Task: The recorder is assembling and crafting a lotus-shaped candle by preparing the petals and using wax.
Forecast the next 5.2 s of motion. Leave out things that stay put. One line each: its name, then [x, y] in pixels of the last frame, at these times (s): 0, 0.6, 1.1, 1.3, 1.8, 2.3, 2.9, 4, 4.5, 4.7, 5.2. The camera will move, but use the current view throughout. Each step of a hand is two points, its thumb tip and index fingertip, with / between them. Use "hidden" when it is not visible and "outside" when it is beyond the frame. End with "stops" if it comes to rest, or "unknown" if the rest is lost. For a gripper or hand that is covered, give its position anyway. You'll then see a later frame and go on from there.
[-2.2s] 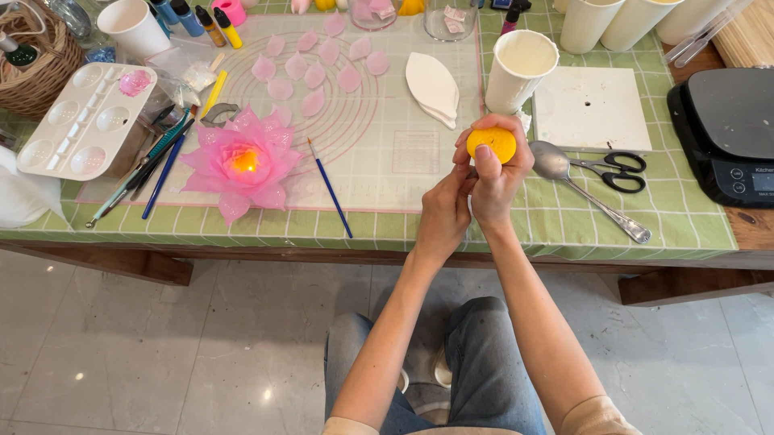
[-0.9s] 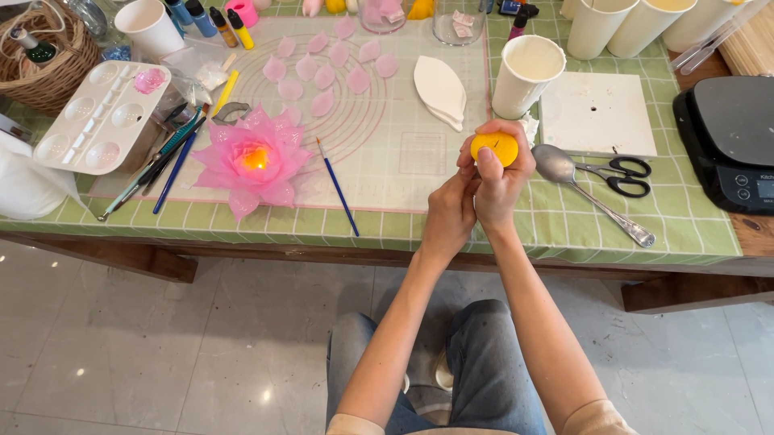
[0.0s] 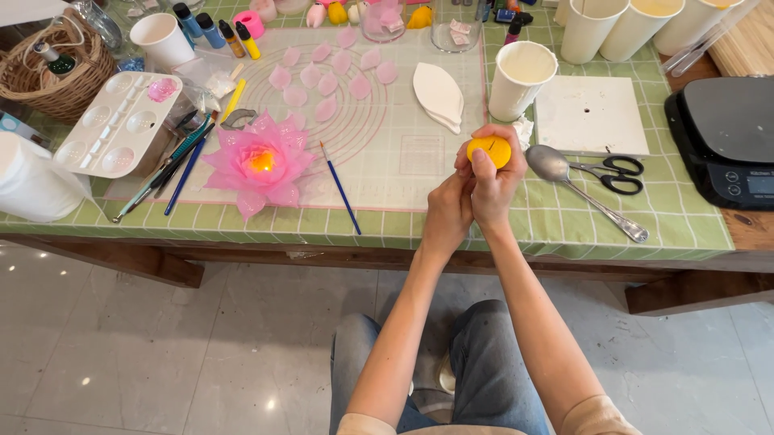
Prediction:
yellow wax lotus pod: [489, 151] [514, 172] [550, 273] [535, 285] [565, 309] [615, 340] [630, 334] [477, 175] [475, 185] stops
silver needle tool: hidden hidden hidden hidden [495, 295] [478, 269] [462, 244] [394, 160] [394, 170] [395, 171] [396, 161]
left hand: [467, 185]/[474, 167] [476, 194]/[483, 186] [511, 266]/[520, 243] [509, 269]/[517, 247] [529, 283]/[526, 285] [525, 285]/[518, 286] [458, 252]/[466, 259] [394, 182]/[395, 172] [390, 179]/[386, 174] [389, 169]/[383, 171] [392, 174]/[387, 168]
right hand: [476, 149]/[476, 138] [487, 182]/[503, 147] [505, 267]/[524, 248] [486, 281]/[514, 267] [514, 291]/[538, 286] [547, 308]/[584, 307] [553, 296]/[626, 303] [458, 187]/[465, 158] [453, 199]/[465, 169] stops

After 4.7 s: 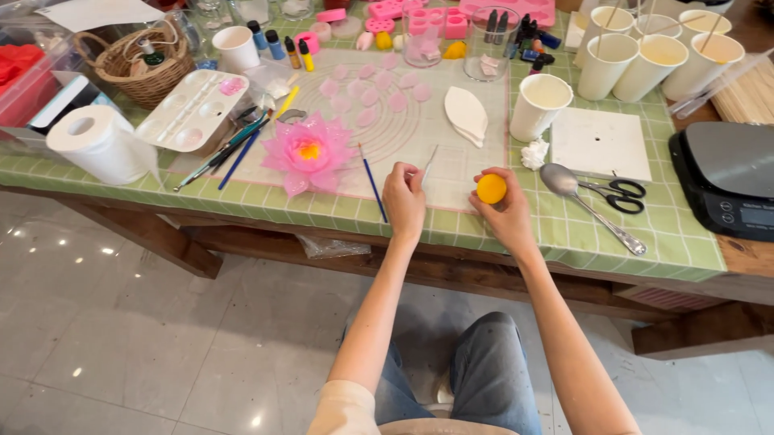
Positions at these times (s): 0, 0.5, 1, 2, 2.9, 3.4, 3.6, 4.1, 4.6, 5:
yellow wax lotus pod: [491, 188] [492, 186] [499, 186] [568, 230] [560, 250] [555, 251] [553, 251] [550, 250] [571, 243] [558, 256]
silver needle tool: [424, 173] [424, 168] [416, 167] [482, 312] [485, 299] [487, 295] [488, 293] [485, 289] [494, 252] [490, 270]
left hand: [419, 171]/[414, 172] [420, 179]/[415, 173] [412, 172]/[418, 168] [492, 287]/[492, 278] [526, 288]/[521, 275] [528, 282]/[521, 271] [529, 279]/[522, 270] [528, 274]/[524, 266] [474, 257]/[463, 232] [488, 276]/[488, 268]
right hand: [473, 199]/[484, 174] [473, 194]/[483, 173] [479, 193]/[489, 174] [589, 222]/[554, 225] [577, 244]/[540, 238] [570, 246]/[534, 239] [568, 246]/[533, 238] [559, 247]/[526, 235] [564, 242]/[553, 221] [546, 257]/[546, 226]

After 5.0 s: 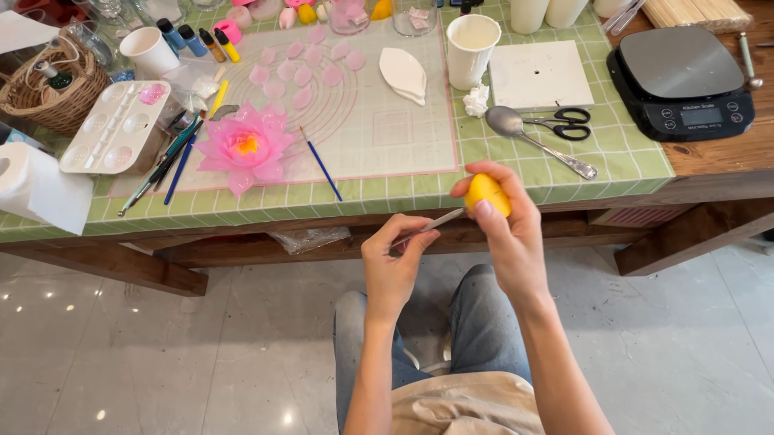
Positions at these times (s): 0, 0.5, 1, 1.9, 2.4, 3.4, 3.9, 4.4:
yellow wax lotus pod: [487, 197] [467, 218] [450, 229] [453, 233] [448, 232] [457, 232] [463, 230] [468, 227]
left hand: [432, 232]/[430, 224] [424, 232]/[433, 237] [424, 232]/[436, 239] [428, 239]/[427, 240] [425, 238]/[435, 236] [439, 242]/[436, 215] [447, 239]/[446, 227] [446, 239]/[444, 243]
right hand: [475, 201]/[471, 169] [443, 230]/[446, 198] [423, 243]/[428, 214] [425, 241]/[429, 219] [421, 239]/[426, 217] [428, 243]/[433, 224] [436, 237]/[439, 221] [443, 235]/[445, 220]

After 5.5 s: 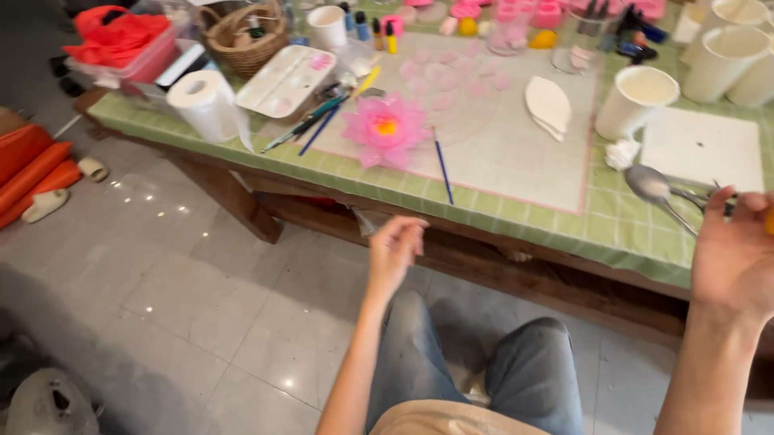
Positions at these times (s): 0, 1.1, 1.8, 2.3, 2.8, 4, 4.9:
yellow wax lotus pod: hidden [585, 194] [584, 195] [637, 211] outside outside outside
left hand: [418, 227]/[425, 226] [318, 123]/[315, 123] [302, 114]/[299, 119] [535, 54]/[503, 83] outside outside outside

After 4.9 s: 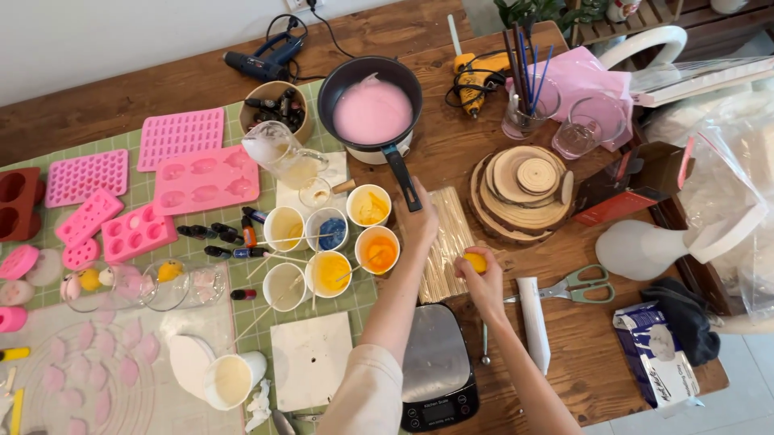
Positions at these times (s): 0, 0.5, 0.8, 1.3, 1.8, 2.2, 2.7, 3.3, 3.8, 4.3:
yellow wax lotus pod: [475, 261] [471, 264] [471, 264] [468, 269] [465, 269] [480, 273] [500, 278] outside outside [418, 433]
metal spoon: [284, 424] [284, 424] [284, 424] [284, 424] [284, 424] [284, 424] [284, 424] [284, 424] outside outside
left hand: [417, 187]/[411, 186] [422, 196]/[418, 200] [423, 194]/[419, 200] [422, 183]/[414, 182] [439, 161]/[438, 155] [529, 146]/[534, 141] [364, 341]/[372, 335] [292, 418]/[298, 406] outside outside/[227, 432]
right hand: [461, 259]/[465, 252] [457, 262]/[462, 254] [455, 263]/[461, 256] [450, 264]/[458, 261] [448, 264]/[455, 262] [455, 273]/[462, 270] [478, 275]/[482, 266] outside/[323, 429] outside outside/[412, 421]

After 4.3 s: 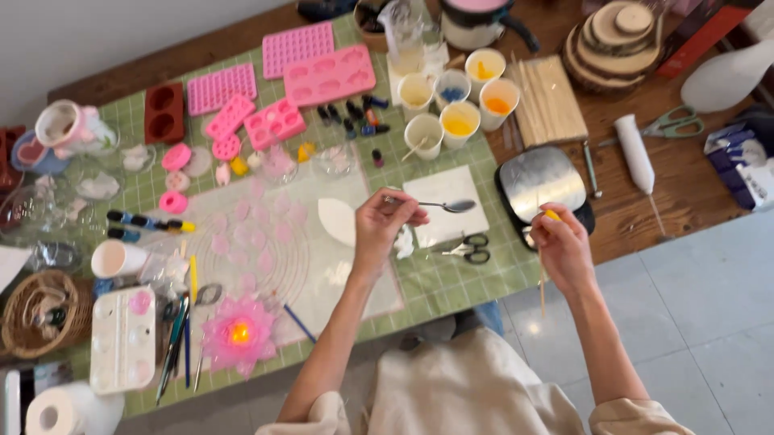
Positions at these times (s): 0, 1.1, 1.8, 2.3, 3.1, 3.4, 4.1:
yellow wax lotus pod: [551, 216] [567, 93] [542, 70] [538, 67] [534, 65] stops
metal spoon: [429, 204] outside outside outside outside outside outside
wooden skewer: [542, 263] [576, 105] [559, 92] [552, 91] stops
left hand: [412, 201]/[411, 199] outside outside outside outside outside outside
right hand: [549, 219]/[545, 208] [559, 78]/[548, 92] [536, 54]/[523, 67] stops

